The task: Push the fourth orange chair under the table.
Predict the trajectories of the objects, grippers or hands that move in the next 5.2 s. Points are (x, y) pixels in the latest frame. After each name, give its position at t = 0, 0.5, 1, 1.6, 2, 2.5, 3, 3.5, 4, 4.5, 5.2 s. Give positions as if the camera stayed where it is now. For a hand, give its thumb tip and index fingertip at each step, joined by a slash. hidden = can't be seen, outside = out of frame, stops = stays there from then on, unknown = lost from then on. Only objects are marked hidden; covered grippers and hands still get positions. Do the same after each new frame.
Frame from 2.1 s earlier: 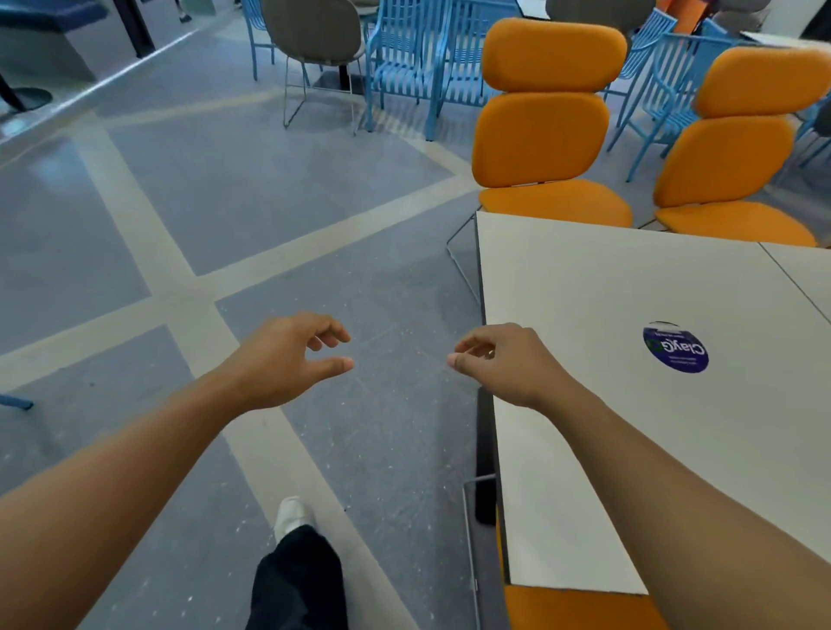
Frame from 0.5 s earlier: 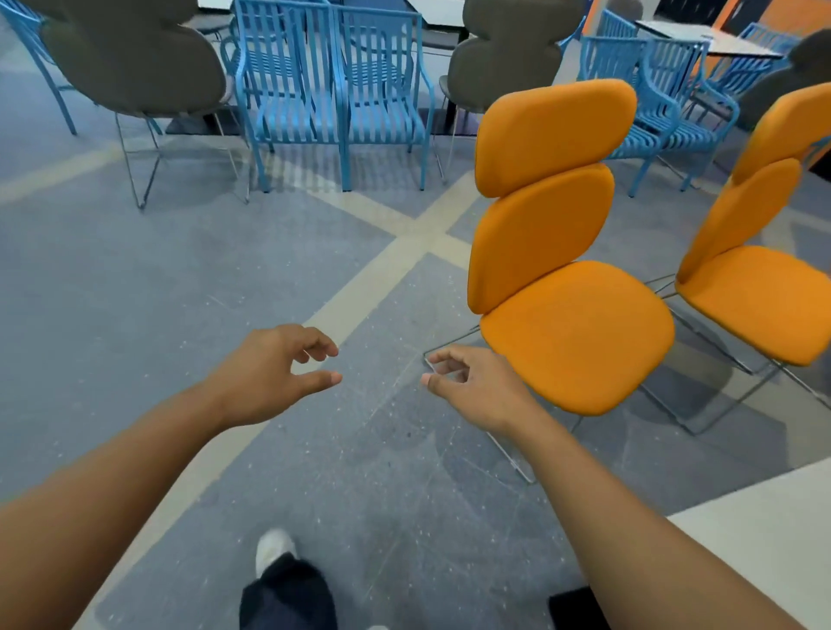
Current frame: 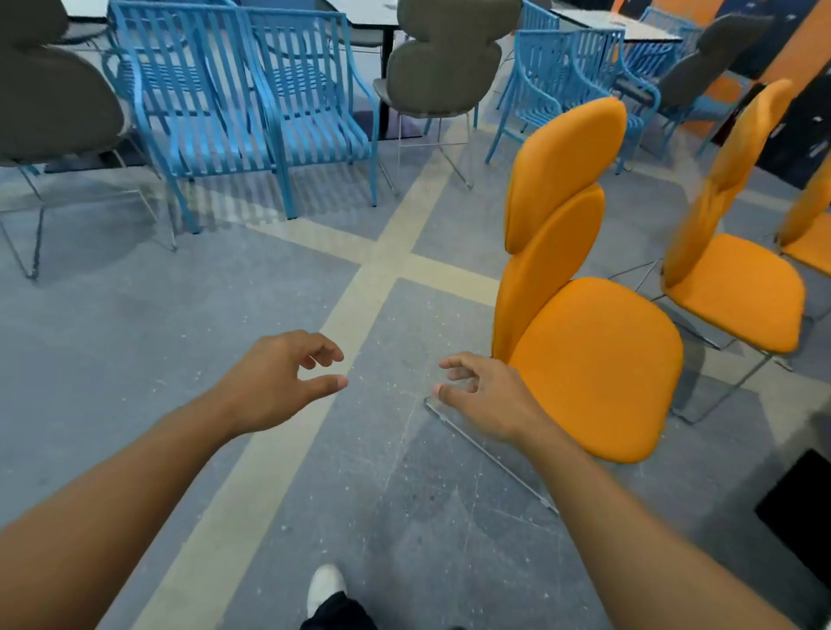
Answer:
orange padded chair: (565, 279) (565, 279) (565, 279) (565, 279) (565, 279) (565, 279) (554, 270) (555, 273) (558, 278) (548, 274) (569, 283)
left hand: (346, 381)/(342, 361) (340, 255)/(344, 237) (375, 176)/(383, 160) (401, 125)/(414, 123) (438, 103)/(454, 102) (535, 105)/(565, 94) (539, 125)/(577, 132) (536, 128)/(573, 135) (535, 132)/(574, 134) (531, 137)/(566, 129) (568, 145)/(605, 136)
right hand: (433, 382)/(440, 360) (392, 260)/(420, 236) (403, 175)/(432, 165) (472, 100)/(496, 97) (524, 100)/(558, 96) (528, 129)/(558, 143) (533, 127)/(558, 144) (536, 122)/(556, 154) (527, 132)/(544, 162) (521, 114)/(521, 148) (553, 116)/(558, 158)

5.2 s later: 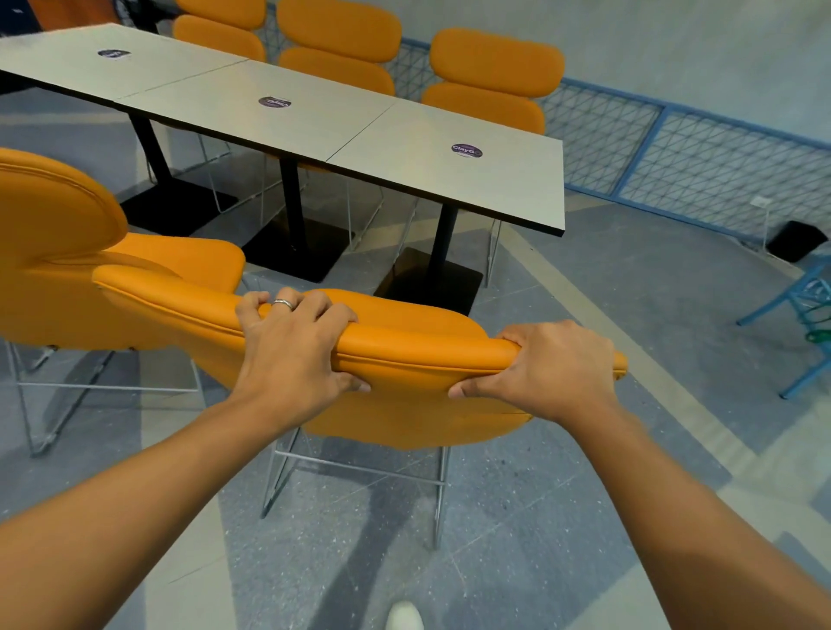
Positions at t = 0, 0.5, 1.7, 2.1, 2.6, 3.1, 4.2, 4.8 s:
orange padded chair: (387, 383) (400, 335) (418, 271) (413, 266) (406, 252) (421, 235) (428, 217) (414, 207)
left hand: (370, 388)/(349, 324) (389, 310)/(372, 256) (411, 224)/(400, 186) (400, 217)/(389, 183) (388, 196)/(380, 162) (408, 178)/(401, 147) (422, 158)/(417, 131) (369, 134)/(364, 126)
right hand: (451, 389)/(495, 355) (452, 300)/(500, 296) (457, 211)/(494, 213) (446, 199)/(485, 211) (427, 181)/(466, 192) (444, 167)/(477, 174) (455, 150)/(484, 156) (416, 132)/(414, 138)

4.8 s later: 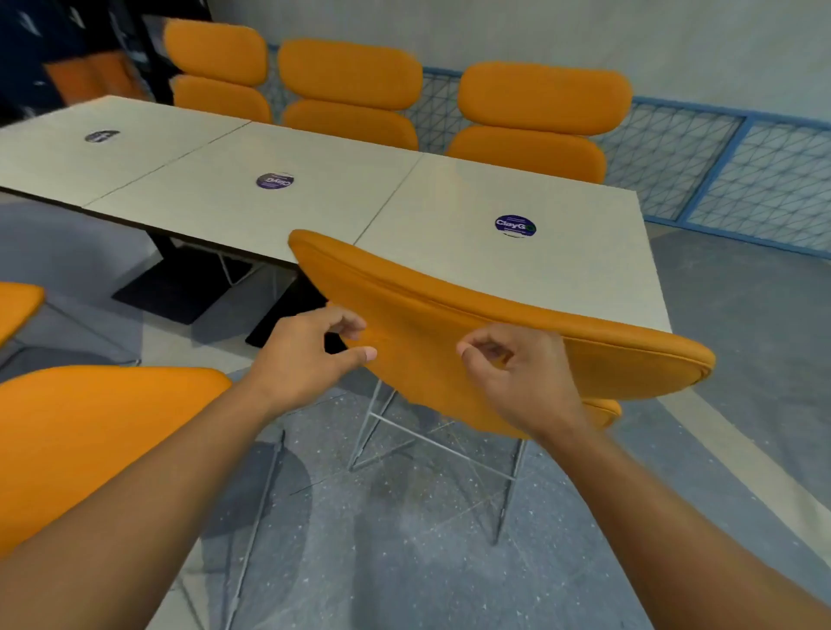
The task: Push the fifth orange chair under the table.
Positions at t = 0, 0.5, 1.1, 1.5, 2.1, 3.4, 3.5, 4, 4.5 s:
orange padded chair: (78, 435) (78, 435) (78, 435) (78, 435) (45, 493) (75, 487) (70, 492) (54, 512) (59, 501)
left hand: (376, 351)/(369, 326) (52, 612)/(50, 579) outside outside outside outside outside outside outside
right hand: (463, 345)/(460, 350) (205, 588)/(229, 551) outside outside outside outside outside outside outside

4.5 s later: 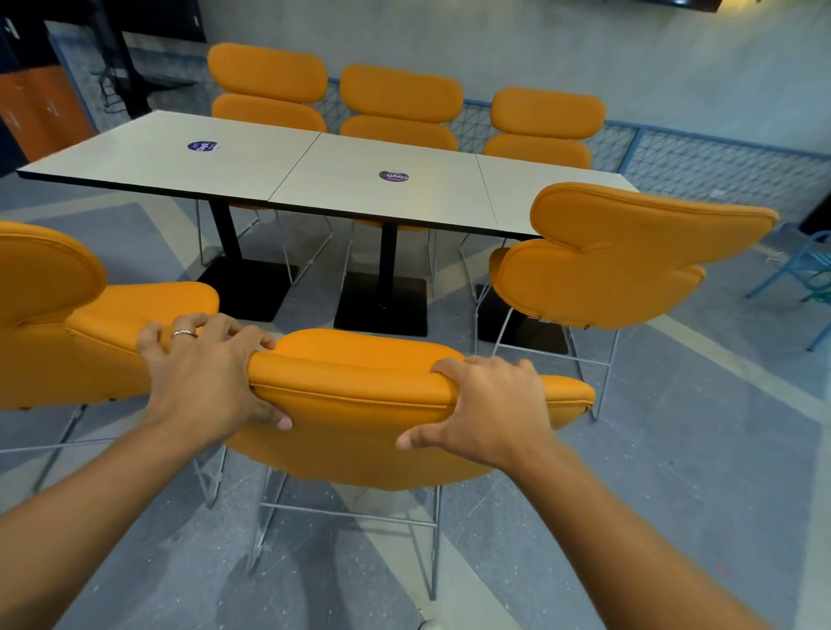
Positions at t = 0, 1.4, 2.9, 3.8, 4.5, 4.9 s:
orange padded chair: (357, 418) (371, 329) (383, 285) (383, 292) (365, 271) (376, 261)
left hand: (294, 430)/(268, 355) (355, 279)/(327, 250) (362, 226)/(341, 199) (366, 231)/(342, 207) (340, 200)/(326, 177) (349, 187)/(334, 168)
right hand: (394, 439)/(432, 368) (411, 274)/(444, 263) (409, 217)/(439, 216) (417, 224)/(445, 220) (382, 199)/(416, 198) (388, 187)/(420, 183)

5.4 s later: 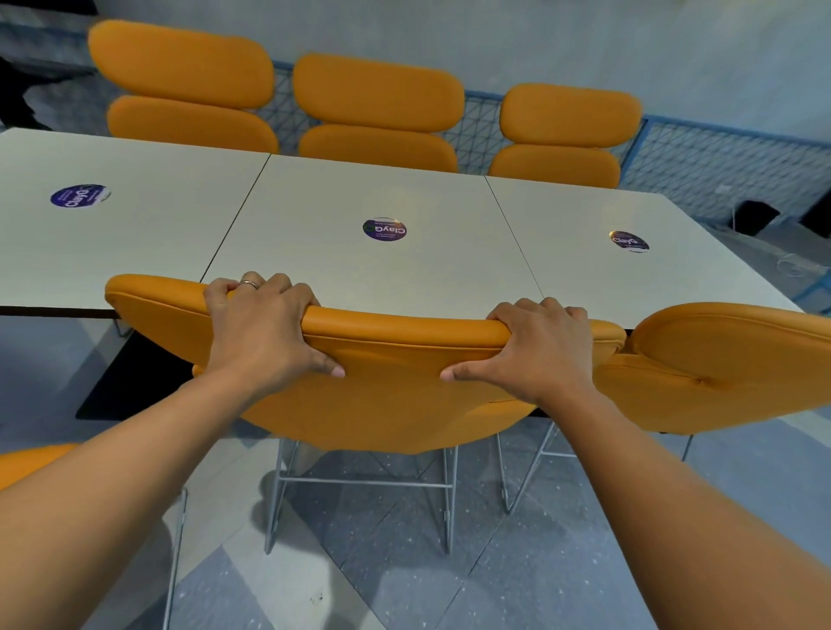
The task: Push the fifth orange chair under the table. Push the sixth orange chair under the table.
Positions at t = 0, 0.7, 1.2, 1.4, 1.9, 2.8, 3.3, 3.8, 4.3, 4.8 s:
orange padded chair: (383, 383) (379, 372) (368, 370) stops
left hand: (354, 362)/(315, 310) (357, 348)/(326, 294) (282, 359)/(267, 336) (217, 474)/(198, 447) outside unknown
right hand: (440, 367)/(487, 324) (442, 348)/(477, 312) (380, 342)/(383, 338) (304, 450)/(315, 439) outside unknown

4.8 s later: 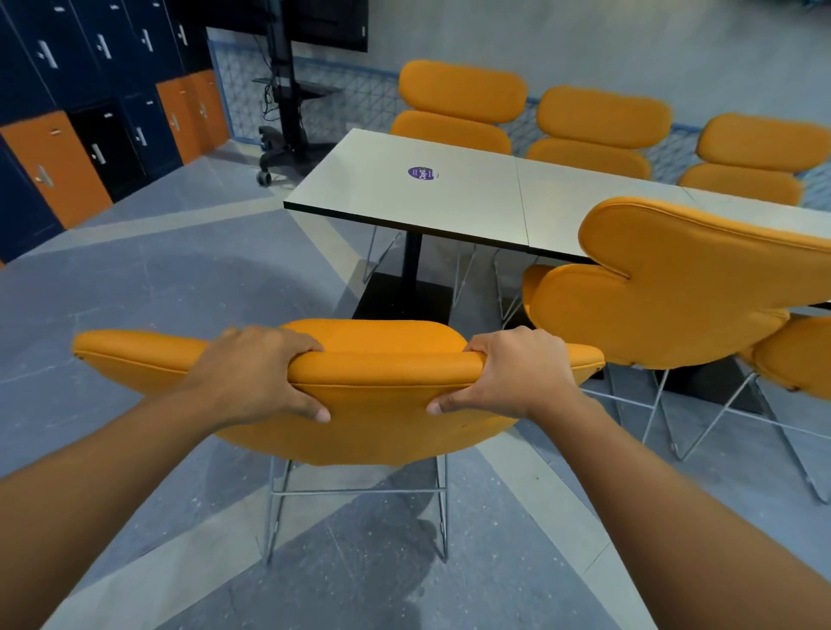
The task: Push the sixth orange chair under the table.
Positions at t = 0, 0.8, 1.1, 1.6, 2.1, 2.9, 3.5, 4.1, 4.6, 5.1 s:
orange padded chair: (370, 403) (373, 410) (361, 401) (349, 379) (358, 353) (389, 320) (387, 326) (384, 309) (390, 293) (393, 277)
left hand: (339, 414)/(327, 347) (302, 417)/(290, 367) (243, 388)/(254, 336) (227, 347)/(223, 297) (250, 278)/(250, 245) (315, 225)/(306, 203) (308, 243)/(298, 215) (309, 215)/(301, 193) (318, 194)/(312, 176) (335, 178)/(328, 162)
right hand: (426, 403)/(474, 371) (394, 414)/(450, 383) (331, 402)/(401, 377) (283, 364)/(350, 339) (300, 299)/(355, 283) (353, 243)/(397, 229) (350, 262)/(394, 241) (347, 235)/(388, 223) (351, 212)/(390, 204) (364, 194)/(399, 185)

